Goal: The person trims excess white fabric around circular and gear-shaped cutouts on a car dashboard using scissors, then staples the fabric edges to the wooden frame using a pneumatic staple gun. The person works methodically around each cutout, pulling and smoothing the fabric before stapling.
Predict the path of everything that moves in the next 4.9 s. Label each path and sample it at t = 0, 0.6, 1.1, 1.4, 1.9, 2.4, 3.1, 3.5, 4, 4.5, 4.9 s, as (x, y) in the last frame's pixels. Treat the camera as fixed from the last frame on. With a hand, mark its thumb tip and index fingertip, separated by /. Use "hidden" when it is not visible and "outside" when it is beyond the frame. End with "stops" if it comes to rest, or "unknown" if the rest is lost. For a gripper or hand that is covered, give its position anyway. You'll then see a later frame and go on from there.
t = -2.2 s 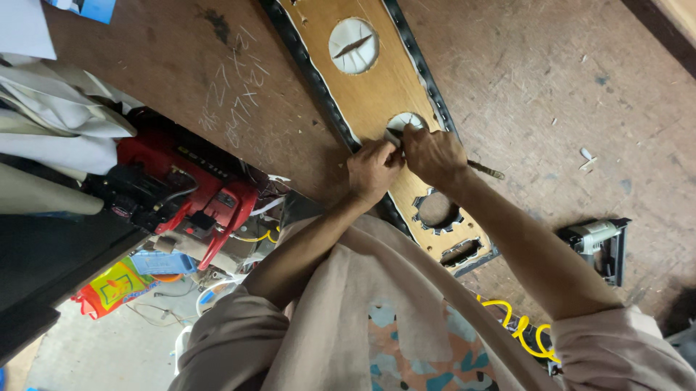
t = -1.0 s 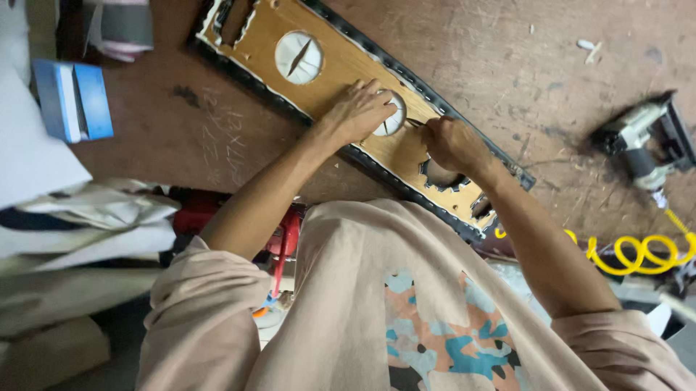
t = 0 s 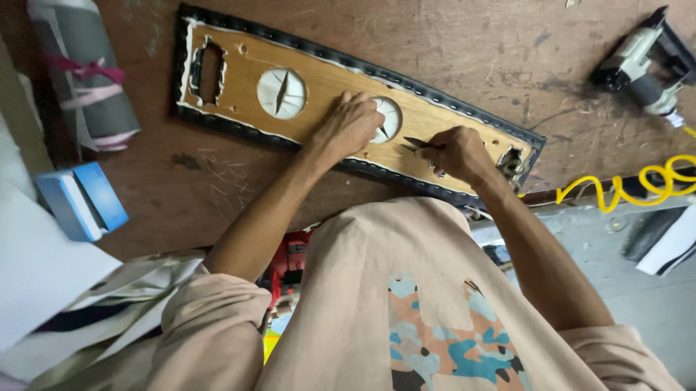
large metal scissors: (462, 154) (450, 87) (431, 83) (435, 88) (429, 94) (422, 89) (451, 85) (450, 94) (444, 93) (440, 93) (453, 89)
right hand: (421, 153)/(426, 150) (394, 133)/(404, 122) (381, 141)/(395, 123) (384, 142)/(393, 123) (383, 145)/(395, 128) (372, 141)/(394, 129) (408, 116)/(419, 107) (401, 132)/(412, 119) (394, 132)/(405, 123) (391, 131)/(402, 122) (402, 127)/(417, 117)

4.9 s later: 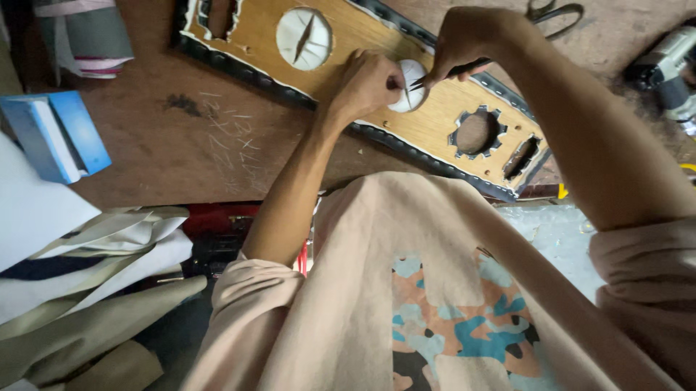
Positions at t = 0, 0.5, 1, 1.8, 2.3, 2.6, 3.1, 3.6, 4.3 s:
large metal scissors: (495, 46) (498, 49) (489, 64) (472, 62) (470, 54) (468, 57) (472, 62) (469, 62) (525, 5)
right hand: (431, 86)/(447, 77) (431, 84)/(446, 74) (424, 101)/(454, 92) (403, 100)/(430, 96) (399, 97)/(418, 84) (397, 96)/(411, 89) (392, 99)/(420, 97) (392, 100)/(409, 95) (478, 7)/outside

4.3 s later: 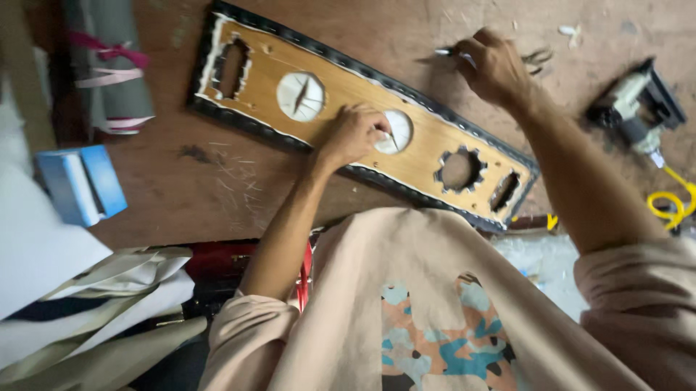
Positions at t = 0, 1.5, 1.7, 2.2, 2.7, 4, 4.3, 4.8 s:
wooden dashboard panel with black trim: (368, 124) (361, 108) (365, 112) (376, 118) (437, 126) (441, 138) (422, 138) (424, 148)
pneumatic staple gun with yellow hose: (635, 106) (635, 106) (635, 106) (635, 106) (635, 106) (642, 120) (667, 109) (693, 103)
left hand: (384, 133)/(382, 131) (382, 138)/(376, 119) (381, 136)/(381, 126) (388, 142)/(389, 127) (435, 141)/(426, 141) (442, 134)/(434, 128) (417, 136)/(405, 126) (413, 140)/(404, 142)
right hand: (452, 61)/(452, 47) (411, 115)/(419, 109) (415, 118)/(425, 115) (445, 115)/(458, 101) (504, 115)/(515, 101) (618, 145)/(660, 124) (633, 132)/(675, 115) (490, 142)/(501, 118)

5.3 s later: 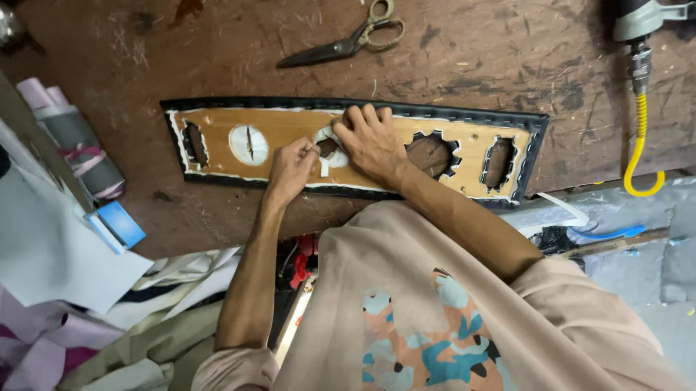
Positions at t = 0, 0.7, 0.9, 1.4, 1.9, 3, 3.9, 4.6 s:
wooden dashboard panel with black trim: (337, 148) (336, 141) (337, 138) (322, 142) (320, 143) (317, 138) (319, 136) (309, 135)
pneumatic staple gun with yellow hose: (650, 15) (650, 15) (650, 15) outside outside (372, 138) (364, 160) (417, 69)
left hand: (319, 148)/(317, 158) (311, 145)/(305, 150) (312, 145)/(305, 150) (303, 150)/(300, 155) (321, 152)/(315, 160) (323, 144)/(323, 147) (323, 146)/(325, 148) (323, 142)/(305, 130)
right hand: (347, 140)/(341, 129) (348, 132)/(341, 115) (349, 134)/(343, 115) outside outside (377, 167)/(380, 150) (356, 179)/(349, 164) (420, 101)/(404, 56)

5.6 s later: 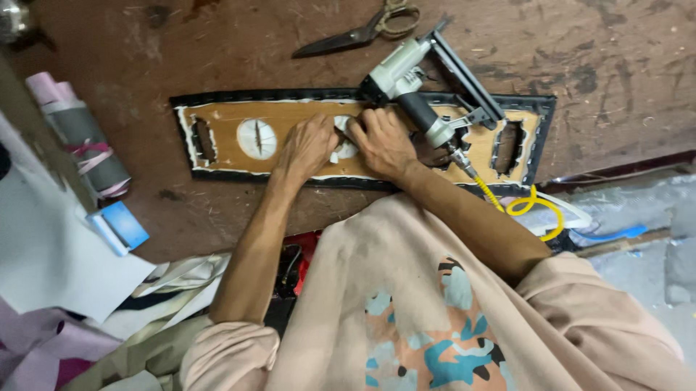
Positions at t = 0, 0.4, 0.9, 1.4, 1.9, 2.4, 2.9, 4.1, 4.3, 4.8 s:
wooden dashboard panel with black trim: (348, 139) (350, 137) (341, 137) (351, 143) (355, 144) (341, 142) (326, 146) (299, 154) stops
pneumatic staple gun with yellow hose: (430, 89) (430, 89) (430, 89) (430, 89) (430, 89) (428, 96) (435, 104) (375, 157) (379, 162) (376, 163)
left hand: (333, 132)/(328, 130) (326, 124)/(325, 119) (309, 117)/(301, 116) (328, 127)/(323, 127) (329, 134)/(326, 132) (327, 132)/(298, 132) (322, 129)/(294, 129) (307, 133)/(296, 127) stops
right hand: (361, 140)/(353, 121) (361, 140)/(353, 119) (369, 144)/(360, 122) (357, 139)/(358, 128) (355, 139)/(359, 126) (383, 130)/(382, 110) (413, 139)/(427, 91) (359, 182)/(365, 166) (363, 189)/(371, 175) (367, 192)/(369, 173)

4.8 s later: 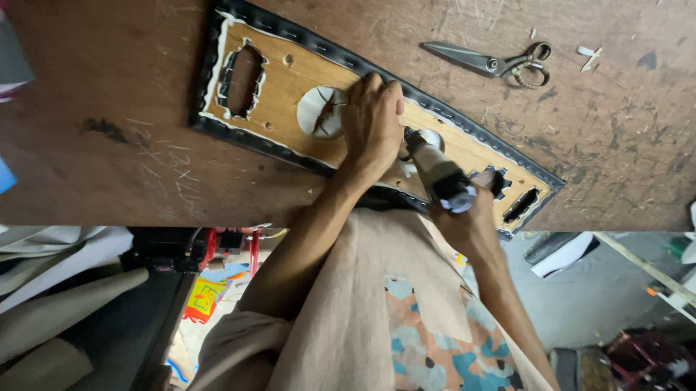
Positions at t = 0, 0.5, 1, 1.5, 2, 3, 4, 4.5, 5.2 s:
wooden dashboard panel with black trim: (378, 133) (387, 117) (482, 80) (357, 57) (296, 143) (369, 142) (388, 135) stops
pneumatic staple gun with yellow hose: (439, 176) (606, 209) (622, 164) (615, 152) (613, 165) stops
left hand: (401, 115)/(398, 108) (440, 125)/(463, 68) (525, 39)/outside (305, 114)/(259, 55) (317, 183)/(293, 155) (339, 129)/(329, 122) (352, 136)/(340, 144) (352, 136)/(340, 150) (342, 145)/(329, 156)
right hand: (433, 203)/(442, 185) (583, 219)/(595, 212) (636, 153)/(656, 166) (594, 150)/(625, 132) (405, 102)/(405, 89) (442, 106)/(462, 118) (408, 133)/(417, 96) (412, 122)/(417, 88) (412, 118)/(416, 91)

